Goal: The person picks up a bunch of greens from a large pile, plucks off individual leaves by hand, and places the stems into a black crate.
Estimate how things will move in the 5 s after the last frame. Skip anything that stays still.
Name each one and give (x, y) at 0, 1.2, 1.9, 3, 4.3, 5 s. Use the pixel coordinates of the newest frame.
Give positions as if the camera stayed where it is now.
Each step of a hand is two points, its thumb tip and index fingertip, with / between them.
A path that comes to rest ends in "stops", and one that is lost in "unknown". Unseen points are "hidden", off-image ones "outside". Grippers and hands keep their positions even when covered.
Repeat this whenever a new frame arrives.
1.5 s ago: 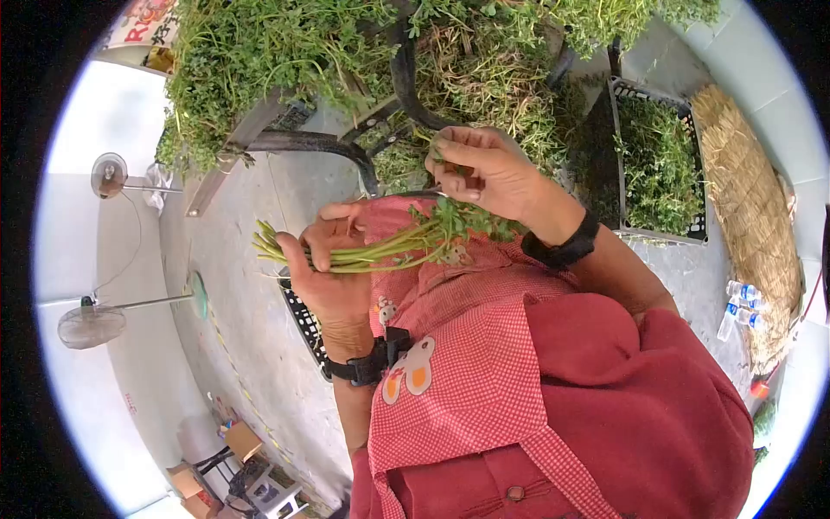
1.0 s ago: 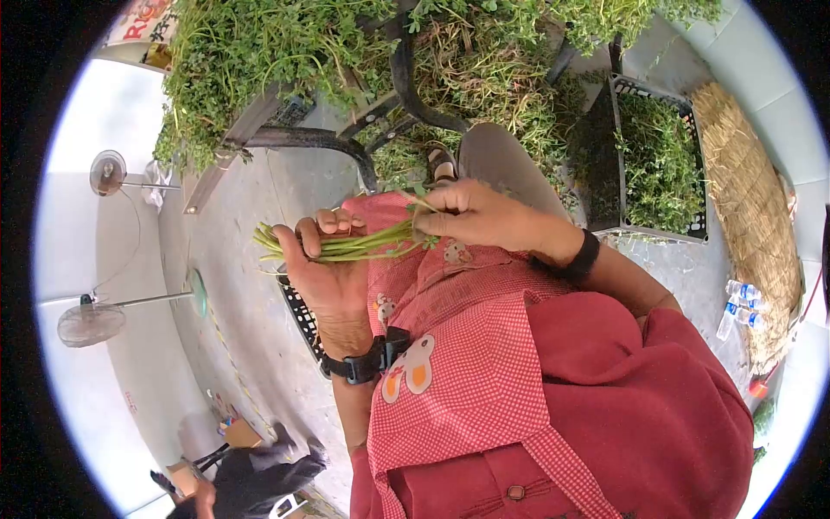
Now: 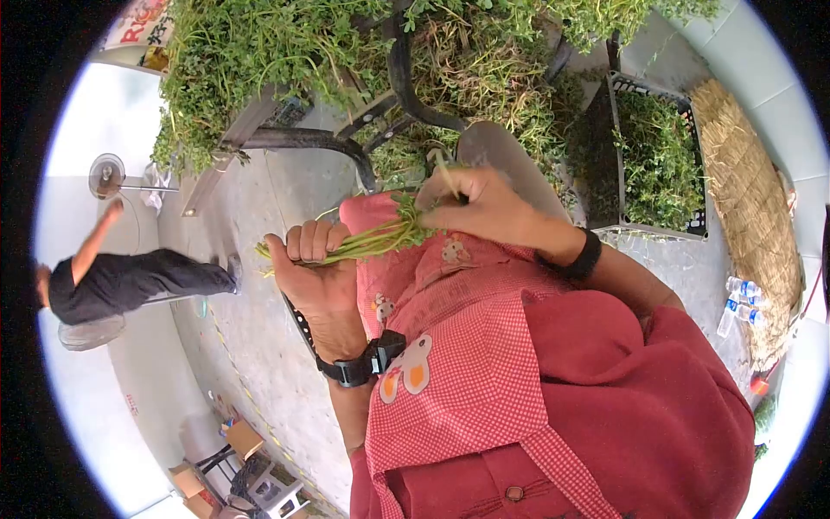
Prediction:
bunch of leafy green stems: (366, 241) (371, 252) (381, 257) (394, 264) (405, 264) (398, 259)
left hand: (265, 234)/(295, 262) (280, 225)/(308, 233) (274, 228)/(299, 242) (279, 221)/(297, 243) (299, 224)/(310, 241) (289, 223)/(306, 239)
right hand: (428, 212)/(419, 198) (432, 210)/(444, 224) (459, 179)/(443, 189) (438, 183)/(430, 187) (422, 219)/(398, 222) (447, 223)/(418, 207)

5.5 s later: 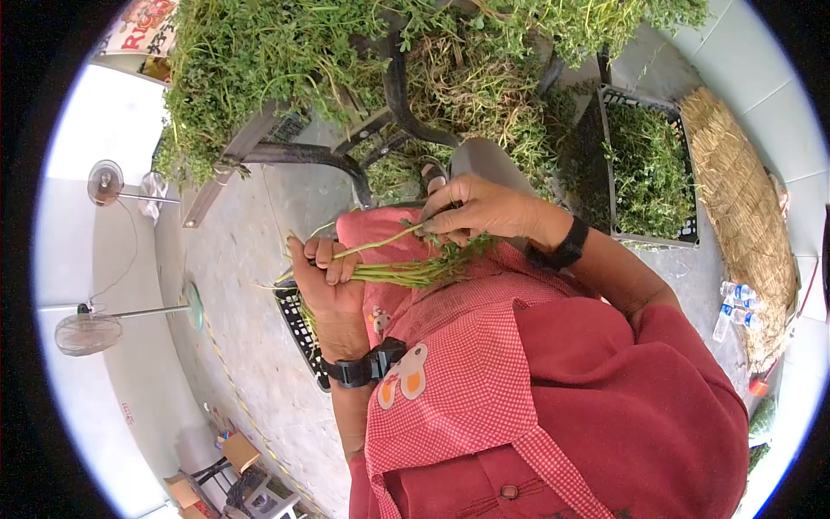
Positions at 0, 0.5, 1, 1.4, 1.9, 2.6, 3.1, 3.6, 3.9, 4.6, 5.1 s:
bunch of leafy green stems: (393, 271) (391, 269) (361, 259) (363, 254) (349, 251) (358, 252) (339, 236) (329, 265) (333, 263) (348, 261) (342, 262)
left hand: (289, 238)/(308, 253) (295, 231)/(320, 253) (249, 262)/(266, 287) (258, 257)/(271, 277) (255, 260)/(273, 265) (278, 256)/(294, 260) (262, 261)/(273, 260) (247, 261)/(276, 262) (256, 262)/(283, 263) (271, 261)/(292, 262) (263, 264)/(284, 270)
right hand: (429, 229)/(428, 238) (414, 188)/(416, 183) (554, 122)/(550, 110) (654, 99)/(652, 93) (409, 238)/(402, 220) (413, 228)/(414, 238) (398, 257)/(394, 239) (402, 264)/(404, 279) (404, 240)/(406, 254) (416, 221)/(425, 250) (425, 239)/(427, 252)

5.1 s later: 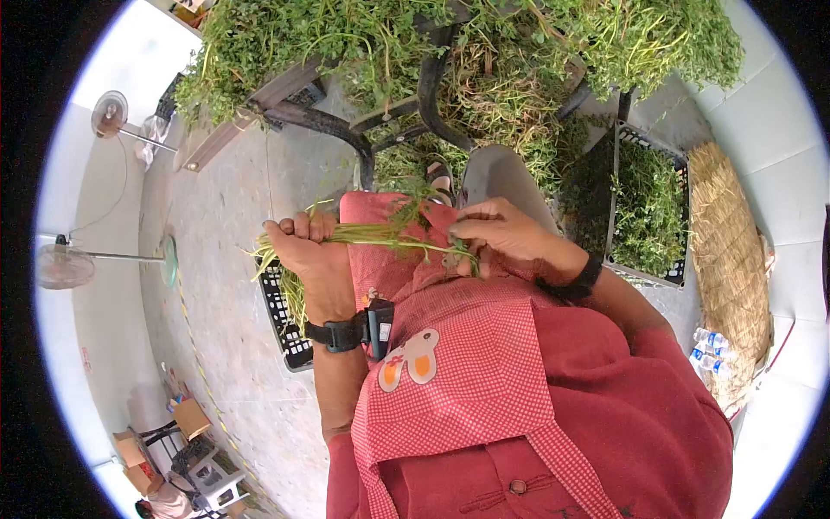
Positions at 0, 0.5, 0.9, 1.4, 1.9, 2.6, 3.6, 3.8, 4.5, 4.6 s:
bunch of leafy green stems: (359, 234) (361, 232) (357, 230) (360, 234) (361, 237) (360, 231) (370, 226) (373, 229) (379, 224) (380, 224)
left hand: (270, 221)/(293, 230) (276, 216)/(300, 224) (267, 214)/(292, 223) (270, 218)/(296, 228) (272, 215)/(298, 228) (274, 213)/(299, 225) (300, 198)/(325, 214) (299, 199)/(323, 219) (284, 208)/(293, 241) (285, 208)/(295, 240)
right hand: (452, 227)/(448, 241) (441, 246)/(442, 253) (462, 271)/(458, 272) (462, 252)/(450, 263) (459, 228)/(466, 226) (422, 237)/(421, 228) (396, 244)/(396, 226) (403, 233)/(407, 225) (421, 237)/(414, 217) (420, 236)/(415, 219)

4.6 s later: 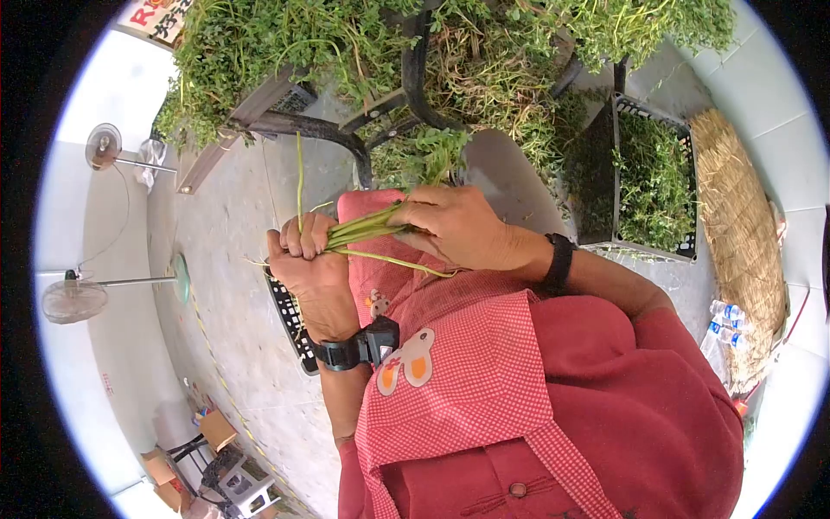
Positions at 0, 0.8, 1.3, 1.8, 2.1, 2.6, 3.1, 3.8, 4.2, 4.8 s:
bunch of leafy green stems: (367, 228) (374, 229) (352, 229) (356, 232) (356, 234) (317, 236) (340, 238) (346, 239) stops
left hand: (273, 223)/(286, 254) (271, 224)/(282, 256) (248, 241)/(258, 272) (252, 237)/(262, 269) (251, 237)/(261, 269) (225, 254)/(236, 282) (236, 248)/(247, 279) (244, 247)/(255, 278) stops
right hand: (408, 237)/(401, 221) (455, 303)/(453, 298) (479, 201)/(471, 223) (434, 257)/(420, 233) (420, 260)/(410, 242) (483, 275)/(478, 283) (436, 215)/(423, 209) (413, 269)/(416, 259) (418, 267)/(416, 261) (420, 270)/(419, 267)

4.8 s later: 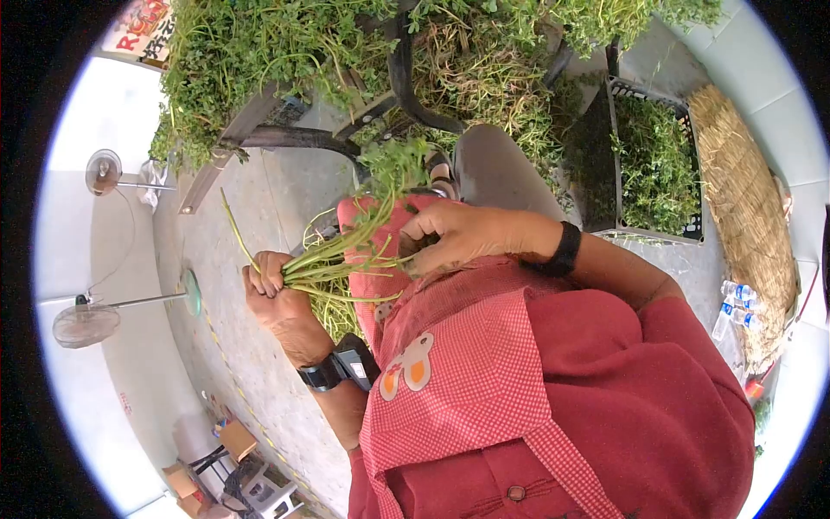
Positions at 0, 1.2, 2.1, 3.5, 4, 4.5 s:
bunch of leafy green stems: (342, 247) (345, 249) (349, 253) (295, 273) (284, 288) (289, 289)
left hand: (244, 261)/(258, 292) (249, 263)/(262, 292) (243, 263)/(259, 293) (204, 313)/(225, 333) (208, 325)/(230, 345) (215, 324)/(234, 344)
right hand: (414, 275)/(415, 271) (434, 263)/(430, 261) (437, 252)/(445, 263) (594, 134)/(598, 120) (529, 135)/(516, 130) (443, 174)/(439, 147)

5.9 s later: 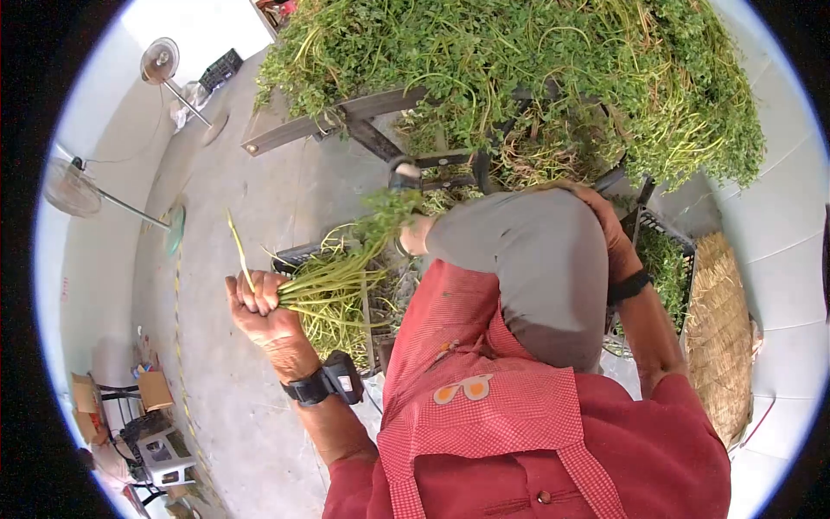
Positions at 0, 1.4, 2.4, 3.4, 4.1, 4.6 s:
bunch of leafy green stems: (335, 272) (482, 305) (501, 297) (553, 278) (545, 275) (551, 255)
left hand: (227, 276)/(244, 305) (371, 217)/(383, 267) (421, 204)/(425, 257) (503, 174)/(497, 224) (494, 167)/(495, 223) (495, 185)/(493, 234)
right hand: (580, 190)/(546, 186) (513, 303)/(505, 296) (523, 308)/(514, 295) (583, 256)/(567, 254) (565, 298)/(555, 288) (591, 232)/(592, 227)

